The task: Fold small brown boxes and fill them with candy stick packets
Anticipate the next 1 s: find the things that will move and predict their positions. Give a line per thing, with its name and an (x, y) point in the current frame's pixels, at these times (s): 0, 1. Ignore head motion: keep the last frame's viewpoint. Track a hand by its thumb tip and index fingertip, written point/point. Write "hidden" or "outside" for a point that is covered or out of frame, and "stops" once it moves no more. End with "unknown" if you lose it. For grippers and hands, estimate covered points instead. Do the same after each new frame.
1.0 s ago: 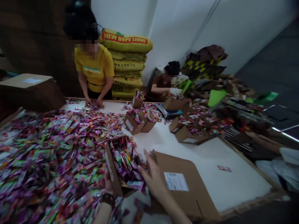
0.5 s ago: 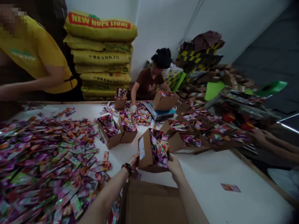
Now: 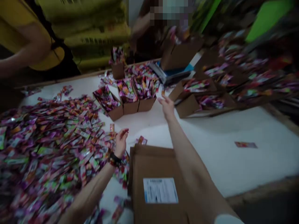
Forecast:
flat brown box with white label: (161, 184) outside
left hand: (127, 134)/(128, 130) outside
right hand: (158, 102)/(161, 98) outside

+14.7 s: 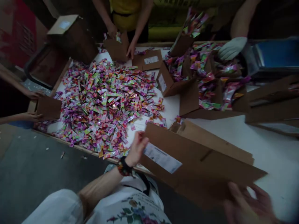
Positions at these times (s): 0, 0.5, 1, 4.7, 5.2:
foldable brown box with white label: (196, 166) (109, 150) (111, 154) (94, 145) (100, 139)
handful of candy stick packets: hidden hidden hidden (95, 102) (94, 113)
left hand: (147, 138)/(146, 133) (93, 138)/(94, 138) (101, 141)/(103, 142) (86, 154)/(88, 149) unknown
right hand: (225, 179)/(242, 176) (122, 151)/(131, 144) (116, 155)/(119, 141) (95, 99)/(95, 97) unknown

